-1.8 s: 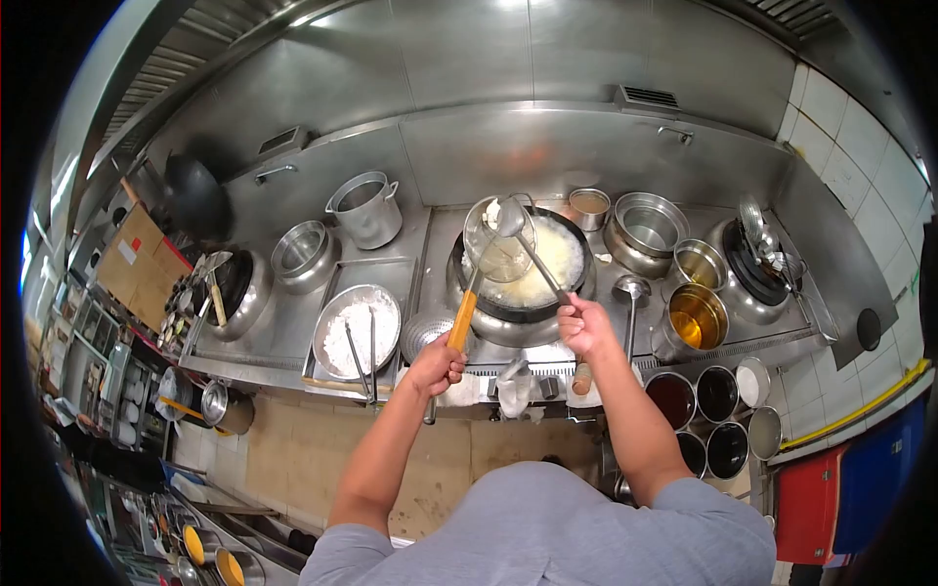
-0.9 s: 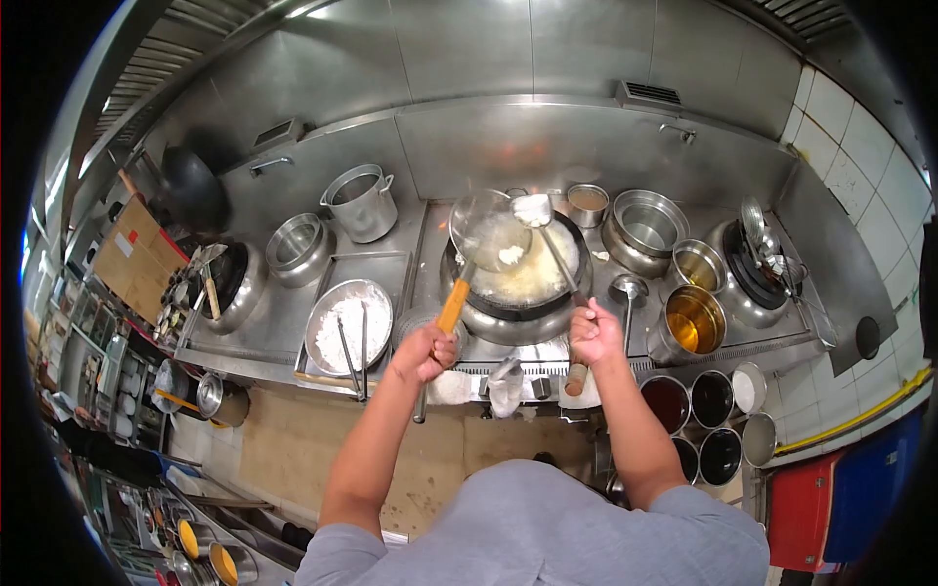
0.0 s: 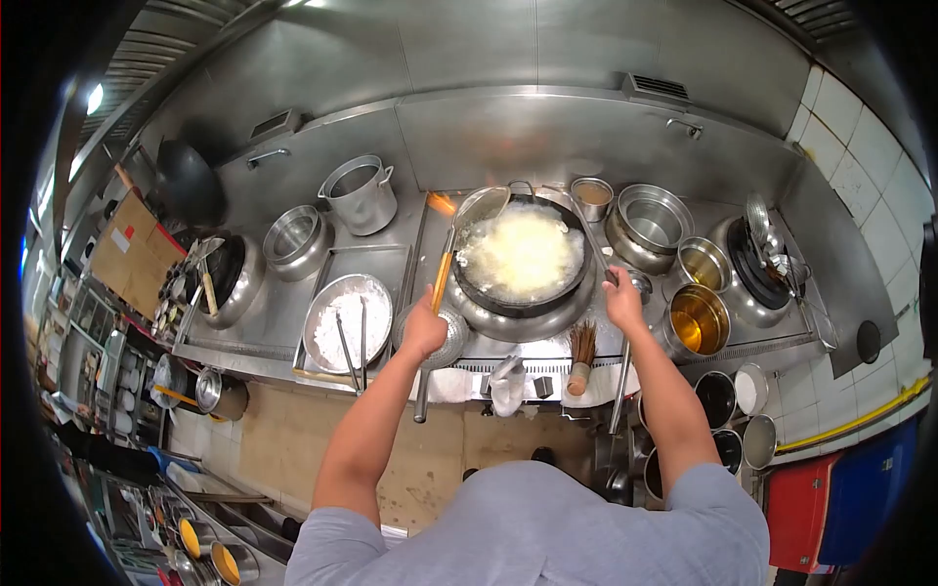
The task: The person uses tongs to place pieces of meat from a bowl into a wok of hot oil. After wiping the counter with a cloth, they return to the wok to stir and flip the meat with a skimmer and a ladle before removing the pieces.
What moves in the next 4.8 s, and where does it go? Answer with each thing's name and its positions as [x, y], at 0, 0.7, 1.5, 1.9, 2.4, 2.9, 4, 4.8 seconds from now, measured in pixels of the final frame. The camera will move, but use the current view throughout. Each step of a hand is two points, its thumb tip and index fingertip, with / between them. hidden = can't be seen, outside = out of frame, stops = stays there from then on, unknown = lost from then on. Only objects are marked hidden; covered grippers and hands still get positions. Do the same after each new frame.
wire mesh skimmer with wooden handle: [479, 217] [464, 239] [452, 234] [407, 276] [401, 318] [404, 271] [510, 221] [505, 242]
long metal spatula: [589, 234] [595, 274] [555, 265] [543, 293] [480, 345] [529, 326] [633, 297] [626, 335]
left hand: [433, 318]/[428, 284] [487, 355]/[472, 327] [459, 366]/[448, 337] [417, 427]/[405, 388] [410, 459]/[392, 426] [410, 446]/[390, 409] [479, 384]/[468, 345] [464, 404]/[456, 363]
right hand: [607, 283]/[613, 268] [627, 347]/[631, 327] [589, 329]/[592, 310] [583, 360]/[585, 345] [516, 400]/[517, 384] [560, 428]/[563, 406] [646, 324]/[645, 322] [614, 372]/[625, 360]

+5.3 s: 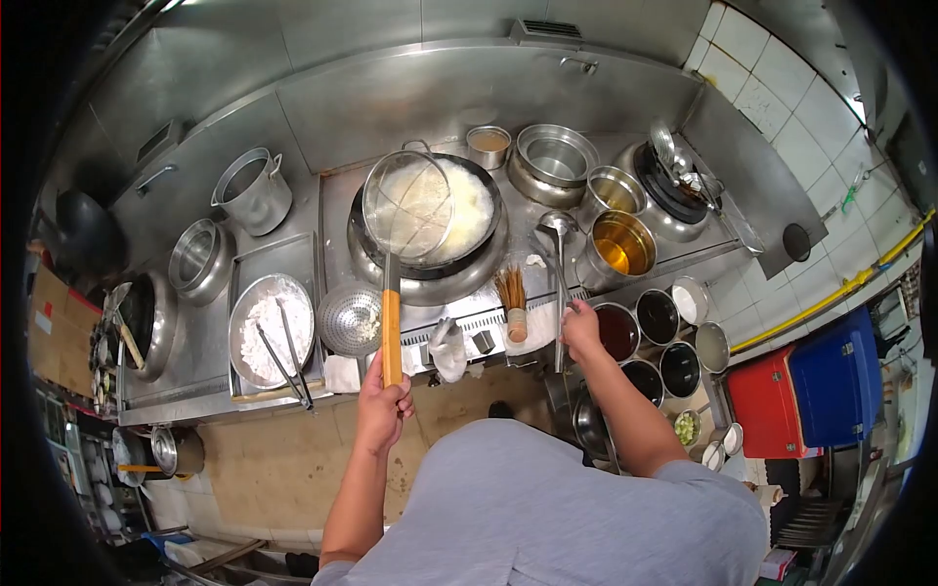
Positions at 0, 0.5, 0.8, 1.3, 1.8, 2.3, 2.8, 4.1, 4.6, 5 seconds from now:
wire mesh skimmer with wooden handle: [407, 205] [413, 199] [430, 191] [407, 191] [377, 166] [415, 175] [402, 180] [405, 164] [374, 173] [376, 202]
long metal spatula: [555, 271] [577, 274] [570, 258] [572, 258] [528, 195] [515, 226] [455, 209] [458, 190] [519, 203] [469, 235]
white battered meat piece: [536, 261] [536, 261] [536, 261] [541, 226] hidden hidden hidden hidden hidden hidden
left hand: [408, 387]/[389, 345] [407, 382]/[389, 339] [416, 376]/[395, 334] [404, 369]/[381, 330] [361, 308]/[345, 272] [374, 282]/[367, 250] [363, 302]/[356, 264] [368, 281]/[359, 245] [339, 283]/[332, 249] [374, 328]/[362, 291]
right hand: [566, 310]/[570, 298] [611, 285]/[614, 281] [613, 250]/[611, 250] [625, 280]/[621, 277] [603, 229]/[597, 214] [569, 244]/[560, 229] [489, 229]/[485, 216] [500, 212]/[496, 199] [587, 183]/[582, 180] [504, 253]/[506, 245]

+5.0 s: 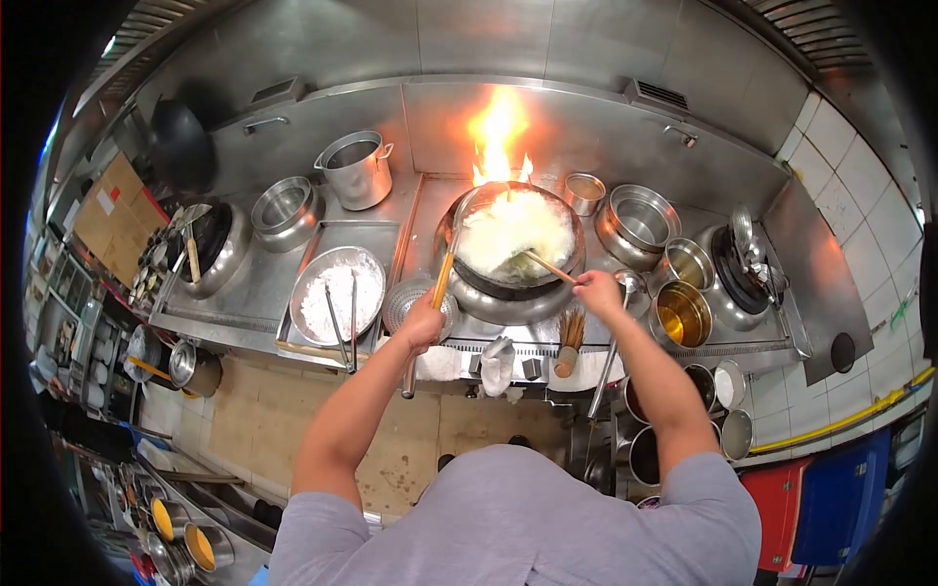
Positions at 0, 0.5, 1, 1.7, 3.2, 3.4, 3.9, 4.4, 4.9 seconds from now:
wire mesh skimmer with wooden handle: [481, 209] [472, 193] [460, 202] [475, 221] [527, 217] [525, 220] [521, 223] [521, 223] hidden
long metal spatula: [548, 267] [553, 235] [601, 344] [586, 318] [586, 318] [586, 318] [586, 318] hidden hidden
perforated steel strainer ladle: [413, 305] [413, 305] [413, 305] [414, 312] [423, 314] [426, 301] [394, 277] [171, 356] [132, 411]
left hand: [442, 320]/[441, 285] [430, 312]/[427, 275] [475, 333]/[469, 312] [395, 370]/[386, 370] [432, 375]/[432, 383] [434, 366]/[436, 374] [398, 360]/[410, 358] [208, 407]/[212, 408] [160, 431]/[162, 434]
right hand: [576, 290]/[580, 284] [589, 264]/[589, 258] [595, 383]/[606, 373] [525, 358]/[522, 324] [547, 315]/[554, 284] [537, 323]/[548, 295] [432, 375]/[426, 372] [235, 394]/[237, 395] [164, 405]/[167, 408]

